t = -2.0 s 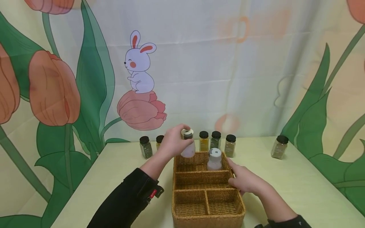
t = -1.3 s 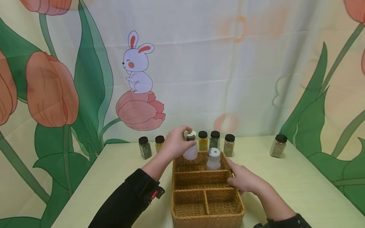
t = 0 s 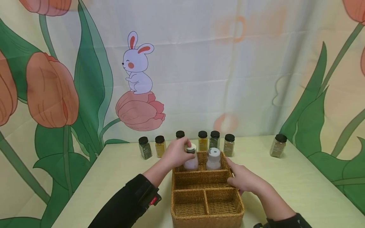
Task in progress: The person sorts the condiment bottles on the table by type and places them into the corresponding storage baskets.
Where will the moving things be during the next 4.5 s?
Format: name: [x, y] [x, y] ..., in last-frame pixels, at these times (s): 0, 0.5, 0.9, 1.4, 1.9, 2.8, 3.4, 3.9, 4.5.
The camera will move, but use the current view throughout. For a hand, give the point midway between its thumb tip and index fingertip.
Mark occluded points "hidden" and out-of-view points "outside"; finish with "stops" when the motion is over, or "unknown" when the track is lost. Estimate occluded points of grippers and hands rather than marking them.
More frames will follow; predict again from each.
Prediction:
left hand: [192, 151] [193, 155] [194, 157] [194, 158] [194, 158] [194, 157] [190, 150] [182, 144] [176, 143]

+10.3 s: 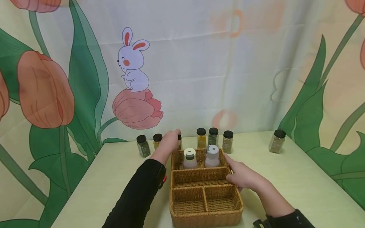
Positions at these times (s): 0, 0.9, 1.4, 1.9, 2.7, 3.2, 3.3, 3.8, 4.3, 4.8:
brown spice jar with black lid: [180, 141] [178, 141] [176, 141] [174, 139] [173, 134] [173, 133] [173, 133] [174, 134] [175, 135] [176, 137]
left hand: [181, 136] [179, 135] [177, 133] [174, 130] [175, 125] [175, 124] [175, 124] [176, 126] [176, 126] [178, 128]

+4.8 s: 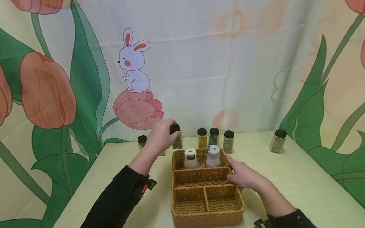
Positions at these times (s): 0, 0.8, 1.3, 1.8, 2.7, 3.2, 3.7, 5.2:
brown spice jar with black lid: [177, 137] [176, 142] [176, 146] [176, 150] [181, 157] [184, 160] [186, 165] [191, 174]
left hand: [179, 128] [178, 132] [178, 136] [179, 139] [185, 145] [187, 149] [189, 153] [192, 166]

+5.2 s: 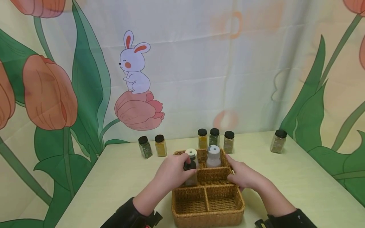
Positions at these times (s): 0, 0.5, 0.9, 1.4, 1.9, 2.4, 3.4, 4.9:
left hand: [193, 166] [194, 169] [193, 170] [194, 171] [194, 174] [194, 173] [177, 153] [177, 163]

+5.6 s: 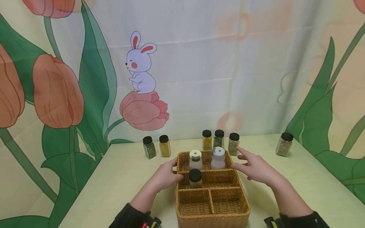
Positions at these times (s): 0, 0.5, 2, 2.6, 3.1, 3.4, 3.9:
right hand: [231, 153] [235, 142] [231, 135] stops

